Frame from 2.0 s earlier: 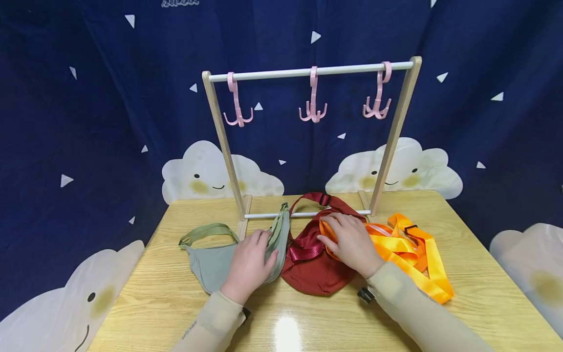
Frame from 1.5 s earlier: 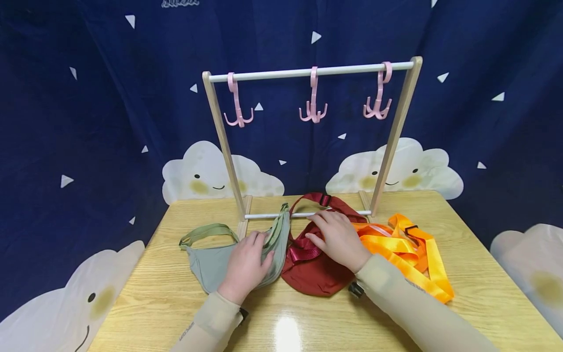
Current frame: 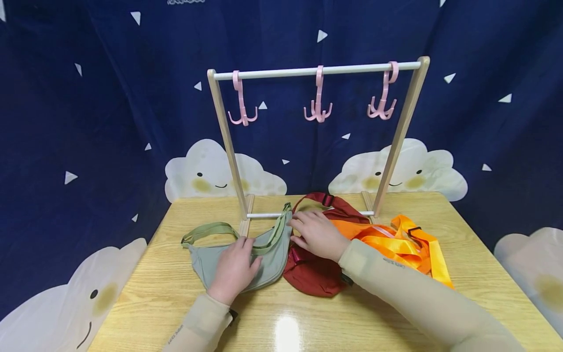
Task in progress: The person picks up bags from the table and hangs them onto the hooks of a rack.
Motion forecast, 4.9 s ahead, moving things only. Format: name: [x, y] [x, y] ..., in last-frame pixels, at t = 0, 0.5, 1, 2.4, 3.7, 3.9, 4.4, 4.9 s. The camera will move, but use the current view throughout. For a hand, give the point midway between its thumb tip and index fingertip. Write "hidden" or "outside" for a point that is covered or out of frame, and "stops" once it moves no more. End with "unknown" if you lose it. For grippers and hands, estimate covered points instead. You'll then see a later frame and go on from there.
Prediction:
right hand: [292, 231] [286, 232] [285, 229] [276, 237] [274, 250] [274, 249] [275, 243] [273, 235]

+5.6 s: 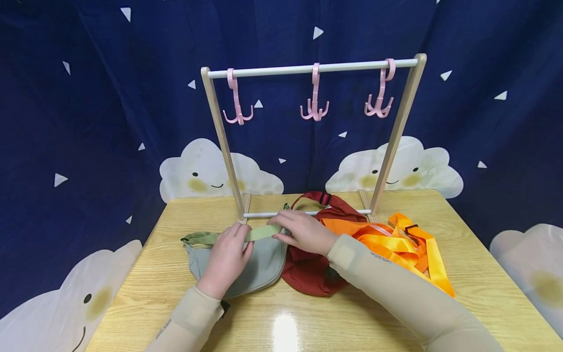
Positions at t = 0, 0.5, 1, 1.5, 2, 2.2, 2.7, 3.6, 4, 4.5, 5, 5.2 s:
gray-green shoulder bag with green strap: [241, 265] [243, 266] [244, 267] [248, 269] stops
left hand: [253, 237] [253, 233] [253, 230] [249, 225] [248, 223] [248, 221] [245, 215] [240, 210] [238, 206] [238, 200] [236, 193] [236, 188]
right hand: [273, 230] [277, 226] [279, 222] [278, 216] [279, 215] [279, 214] [279, 209] [278, 203] [279, 199] [279, 193] [276, 185] [275, 180]

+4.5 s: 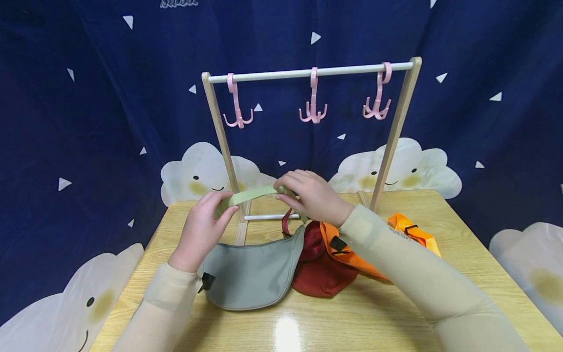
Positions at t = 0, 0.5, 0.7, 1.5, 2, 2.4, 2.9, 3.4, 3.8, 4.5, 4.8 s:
gray-green shoulder bag with green strap: [251, 274] [250, 273] [250, 272] [255, 264] [256, 259] [256, 256] [259, 251] [258, 245] [257, 243] [256, 233] [256, 232]
left hand: [239, 202] [237, 194] [236, 190] [237, 178] [236, 172] [234, 167] [231, 158] [231, 152] [229, 146] [226, 136] [226, 132]
right hand: [279, 194] [276, 186] [275, 182] [275, 169] [274, 161] [272, 157] [270, 149] [268, 140] [266, 135] [262, 127] [260, 125]

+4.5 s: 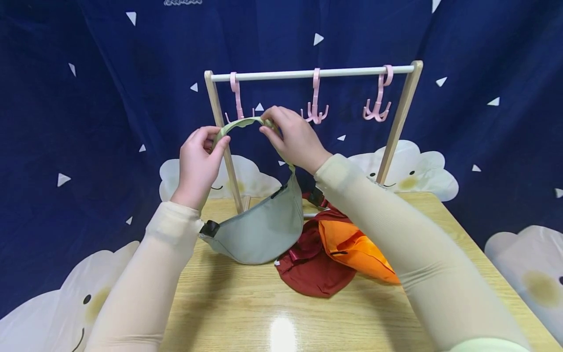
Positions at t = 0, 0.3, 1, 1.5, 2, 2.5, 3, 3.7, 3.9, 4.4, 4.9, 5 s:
left hand: [228, 134] [228, 131] [231, 130] [235, 129] [233, 130] [231, 131] [232, 129] [236, 132] [238, 133] [239, 138] [238, 144] [238, 145]

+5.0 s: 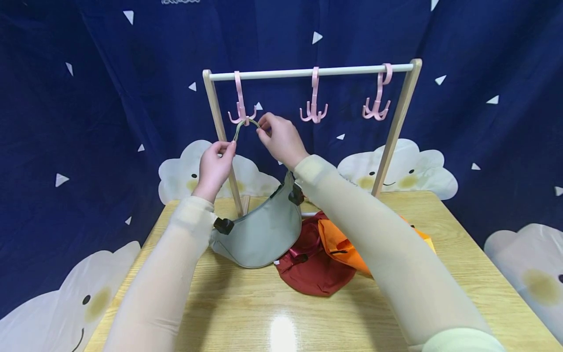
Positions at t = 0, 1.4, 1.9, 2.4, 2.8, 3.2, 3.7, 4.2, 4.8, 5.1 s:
left hand: [237, 145] [228, 158] [232, 169] [243, 187] [254, 200] [266, 218] [278, 230] [288, 238] [299, 247] [303, 250]
right hand: [261, 128] [273, 150] [283, 157] [295, 170] [298, 182] [302, 204] [307, 219] [310, 227] [311, 234] [313, 239]

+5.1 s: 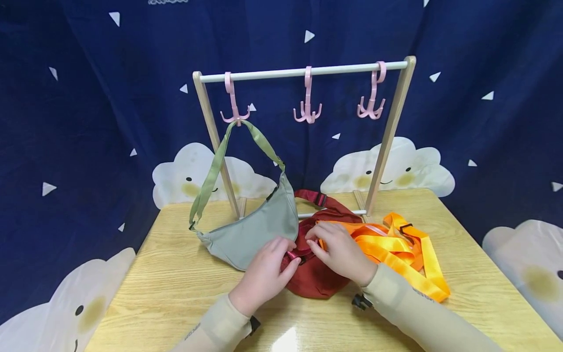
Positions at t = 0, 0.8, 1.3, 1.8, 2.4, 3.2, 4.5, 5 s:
right hand: [310, 242] [318, 237] [323, 219] [322, 214] [320, 217] [317, 227] [322, 224] [322, 224]

